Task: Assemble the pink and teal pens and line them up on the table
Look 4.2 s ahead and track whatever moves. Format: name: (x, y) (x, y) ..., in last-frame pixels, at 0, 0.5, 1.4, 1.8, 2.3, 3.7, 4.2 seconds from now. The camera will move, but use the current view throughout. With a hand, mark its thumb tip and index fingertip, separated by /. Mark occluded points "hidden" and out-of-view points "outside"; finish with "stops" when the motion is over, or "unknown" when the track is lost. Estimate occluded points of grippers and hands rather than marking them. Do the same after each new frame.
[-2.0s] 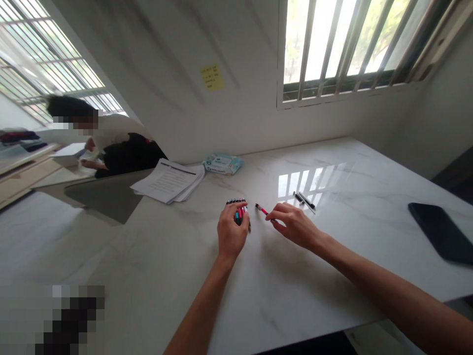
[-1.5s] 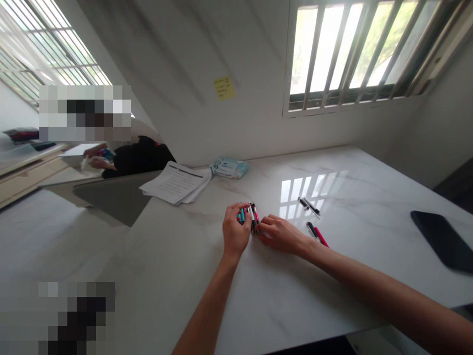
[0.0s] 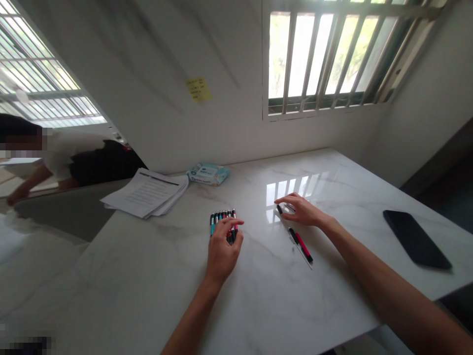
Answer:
black pen grip: (280, 210) (261, 221) (243, 229) (248, 233) (249, 235) (251, 238) (250, 234)
small metal pen tip: hidden hidden (268, 201) (258, 226) (256, 231) stops
left hand: (240, 230)/(244, 223) (247, 228)/(245, 223) (247, 232)/(246, 228) (251, 236)/(251, 231) (252, 237)/(253, 234) (255, 239)/(256, 237) (255, 237)/(252, 231)
right hand: (284, 215)/(274, 204) (264, 229)/(254, 210) (272, 201)/(268, 203) (259, 224)/(261, 222) (258, 232)/(258, 228) (259, 230)/(266, 246) (258, 234)/(260, 248)

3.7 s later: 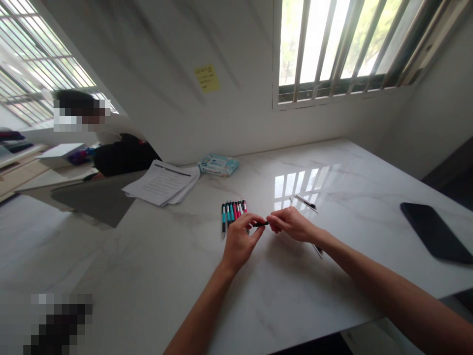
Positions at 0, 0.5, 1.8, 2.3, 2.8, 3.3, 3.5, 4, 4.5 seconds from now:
black pen grip: (261, 224) (260, 220) (254, 211) (254, 212) (260, 216) (269, 222) (270, 224) (262, 219) (265, 220)
silver pen barrel: (307, 202) (307, 202) (268, 226) (262, 228) (265, 232) (269, 237) (268, 237) (263, 232) (264, 233)
thin ink refill: (307, 206) (307, 206) (307, 206) hidden hidden hidden hidden (302, 200) (302, 198)
left hand: (264, 226)/(266, 224) (265, 223)/(262, 218) (263, 218)/(260, 212) (263, 219)/(259, 213) (268, 225)/(265, 217) (275, 229)/(274, 224) (276, 230)/(275, 224) (268, 224)/(266, 217) (270, 225)/(268, 218)
right hand: (268, 217)/(276, 233) (267, 221)/(270, 235) (269, 228)/(272, 224) (288, 204)/(287, 205) (292, 206)/(288, 206) (277, 219)/(276, 214) (276, 225)/(274, 219) (307, 199)/(303, 194) (307, 200)/(303, 199)

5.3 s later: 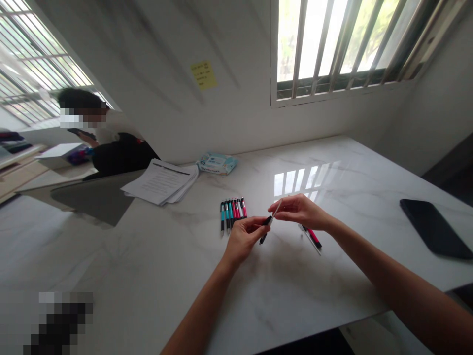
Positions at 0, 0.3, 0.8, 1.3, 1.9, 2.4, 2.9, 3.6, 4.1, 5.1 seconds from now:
black pen grip: (268, 221) (259, 220) (262, 217) (260, 218) (261, 219) (261, 220) (266, 222) (282, 201) (278, 204) (272, 215)
silver pen barrel: (264, 236) (262, 235) (259, 233) (249, 224) (250, 225) (250, 226) (248, 224) (245, 221) (247, 222) (252, 226)
thin ink refill: (276, 210) (264, 223) (269, 209) (270, 210) (272, 211) (272, 213) (268, 211) (263, 209) (264, 212) hidden
left hand: (272, 227)/(271, 220) (267, 225)/(266, 219) (267, 223)/(266, 217) (259, 222)/(262, 217) (259, 223)/(263, 218) (260, 223)/(264, 218) (269, 226)/(270, 220) (254, 219)/(254, 216) (255, 220)/(256, 219) (260, 224)/(263, 222)
right hand: (276, 217)/(268, 213) (286, 198)/(286, 198) (289, 196)/(288, 199) (282, 202)/(280, 200) (279, 210)/(277, 205) (279, 210)/(276, 206) (270, 226)/(268, 220) (283, 204)/(273, 197) (280, 208)/(273, 200) (274, 218)/(270, 217)

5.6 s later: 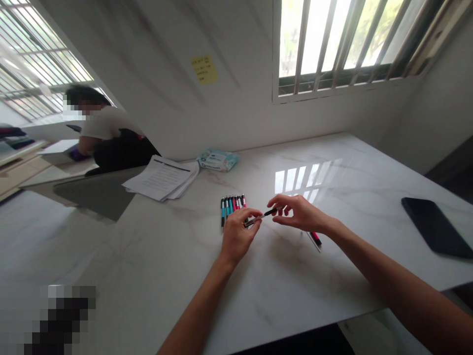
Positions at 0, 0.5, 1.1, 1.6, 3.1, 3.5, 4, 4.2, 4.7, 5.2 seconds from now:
black pen grip: (269, 212) (269, 213) (271, 213) (270, 214) hidden (248, 223) hidden hidden hidden hidden
silver pen barrel: (252, 221) (253, 221) (253, 220) (253, 220) (248, 208) (247, 202) stops
black pen grip: (301, 220) (301, 220) (301, 220) (301, 220) (301, 220) (301, 220) (301, 220) (301, 220) (273, 215) (263, 214)
left hand: (259, 219)/(263, 217) (260, 220)/(263, 217) (260, 220)/(264, 218) (261, 219)/(264, 218) (240, 208)/(243, 202) (242, 209)/(244, 203) (249, 211)/(253, 208) (251, 212)/(255, 209) (271, 223)/(266, 213) (266, 220)/(262, 217)
right hand: (273, 218)/(268, 210) (273, 215)/(274, 215) (272, 217)/(273, 213) (272, 217)/(273, 215) (255, 222)/(251, 209) (263, 215)/(256, 203) (307, 227)/(290, 204) (306, 232)/(289, 210) (276, 223)/(267, 205) (279, 222)/(275, 211)

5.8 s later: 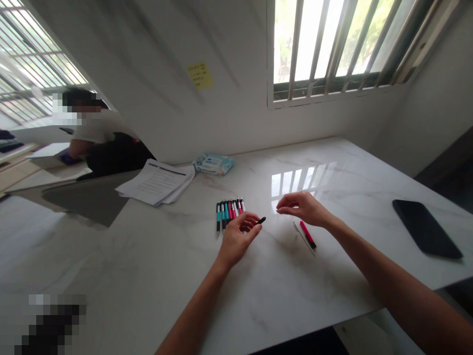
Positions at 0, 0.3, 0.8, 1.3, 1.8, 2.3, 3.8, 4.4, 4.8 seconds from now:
black pen grip: (262, 221) (262, 221) (261, 222) (262, 224) (261, 227) (261, 221) (258, 221) (248, 214) (253, 217)
pink pen barrel: (307, 235) (307, 235) (307, 235) (307, 235) (307, 235) (307, 235) (266, 240) (253, 227) (255, 230)
small metal pen tip: (278, 211) (268, 218) (267, 220) (269, 222) (269, 226) hidden hidden hidden hidden
right hand: (278, 213)/(278, 213) (269, 222)/(268, 218) (268, 222)/(268, 221) (270, 223)/(272, 224) (271, 227)/(275, 231) (269, 232)/(270, 234) (283, 242)/(273, 223) (293, 212)/(293, 213) (272, 197)/(270, 197)

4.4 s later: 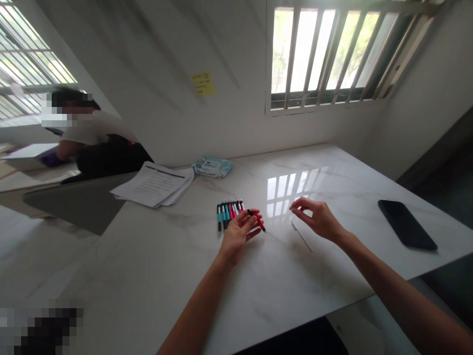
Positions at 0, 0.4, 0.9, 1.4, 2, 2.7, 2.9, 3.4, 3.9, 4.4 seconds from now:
black pen grip: (251, 213) (255, 216) (258, 216) (257, 216) (256, 214) (262, 218) (264, 218) (251, 214) (256, 215) (256, 217)
pink pen barrel: (259, 222) (260, 226) (259, 232) (258, 230) (254, 228) (259, 232) (260, 232) (257, 223) (251, 232) (247, 224)
thin ink refill: (302, 238) (302, 238) (302, 238) (302, 238) (300, 230) (282, 202) (273, 207) (249, 213) (263, 206) (267, 207)
left hand: (259, 216)/(258, 213) (263, 219)/(261, 214) (265, 223)/(261, 216) (265, 222)/(261, 218) (261, 219)/(259, 214) (268, 224)/(265, 218) (269, 224)/(267, 219) (258, 219)/(256, 213) (262, 220)/(259, 217) (261, 221)/(259, 218)
right hand: (292, 211)/(292, 212) (273, 197)/(270, 198) (268, 213)/(262, 209) (275, 208)/(271, 207) (313, 234)/(311, 237) (275, 207)/(275, 204) (266, 213)/(267, 210) (293, 230)/(291, 232) (276, 194)/(273, 191) (274, 197)/(273, 192)

